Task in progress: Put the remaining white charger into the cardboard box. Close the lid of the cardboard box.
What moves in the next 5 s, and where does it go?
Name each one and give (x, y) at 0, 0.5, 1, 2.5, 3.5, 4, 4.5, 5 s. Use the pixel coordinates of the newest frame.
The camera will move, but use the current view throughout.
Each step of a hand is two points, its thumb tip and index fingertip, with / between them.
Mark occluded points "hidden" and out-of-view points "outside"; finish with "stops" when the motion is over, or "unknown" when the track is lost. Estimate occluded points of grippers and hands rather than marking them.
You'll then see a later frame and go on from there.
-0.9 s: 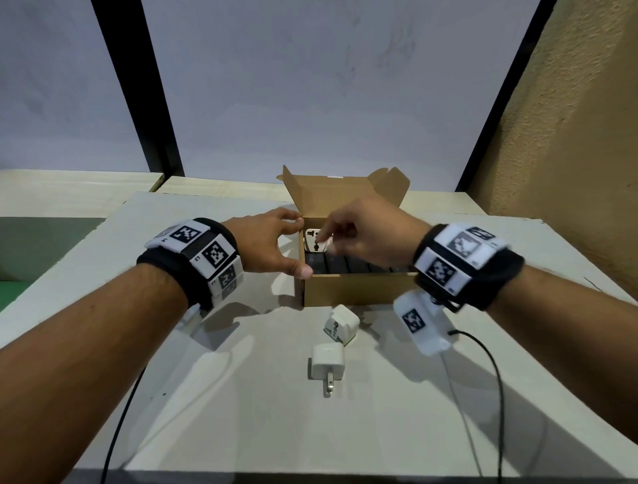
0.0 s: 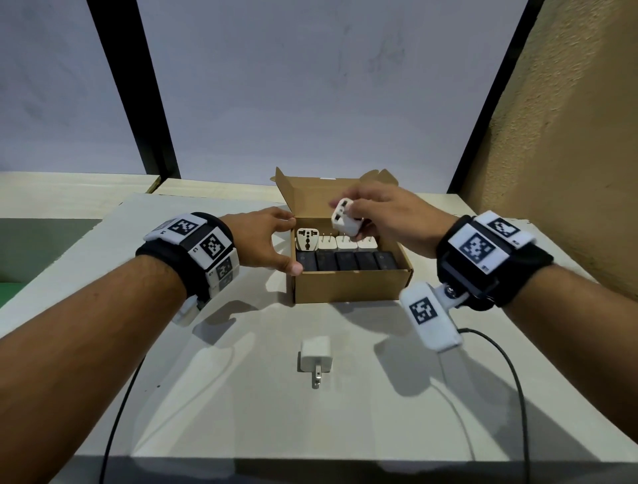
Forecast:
white plug adapter: (346, 217) (329, 235) stops
white plug adapter: (316, 356) (316, 356) (316, 356) (352, 289) (351, 234) (351, 239) stops
cardboard storage box with hinged lid: (344, 251) (344, 251) (344, 251) (344, 251) (344, 251) (344, 251) (344, 251) (343, 233)
left hand: (307, 269)/(298, 222) (306, 270)/(295, 222) (306, 269)/(295, 221) (307, 268)/(298, 222) (307, 268)/(296, 222) (307, 269)/(296, 222) (295, 208)/(282, 197) (299, 159)/(269, 153)
right hand: (345, 203)/(334, 208) (323, 224)/(333, 231) (323, 231)/(332, 234) (362, 291)/(350, 281) (347, 239)/(348, 222) (350, 245)/(348, 226) (382, 177)/(386, 175) (382, 165)/(394, 180)

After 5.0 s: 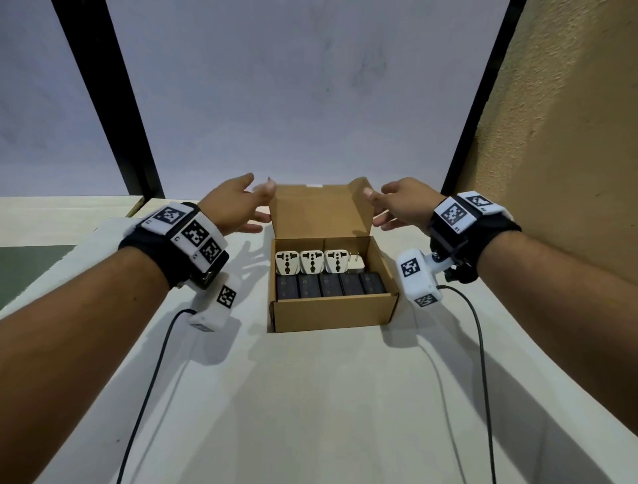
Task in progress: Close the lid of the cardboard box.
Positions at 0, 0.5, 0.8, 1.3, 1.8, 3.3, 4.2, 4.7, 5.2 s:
cardboard storage box with hinged lid: (325, 254) (330, 236) (332, 242) (334, 279) (334, 284) (332, 291) (335, 293) (335, 293) (333, 288)
left hand: (275, 180)/(246, 173) (244, 156)/(276, 195) (272, 196)/(283, 207) (277, 280)/(289, 244) (273, 267)/(287, 266) (290, 305)/(285, 277) (288, 326)/(260, 277) (291, 332)/(280, 269) (293, 323)/(281, 269)
right hand: (363, 182)/(378, 195) (418, 158)/(383, 184) (395, 181)/(377, 201) (402, 270)/(376, 245) (374, 255)/(370, 259) (391, 290)/(386, 277) (382, 304)/(396, 293) (394, 340)/(383, 267) (386, 332)/(384, 278)

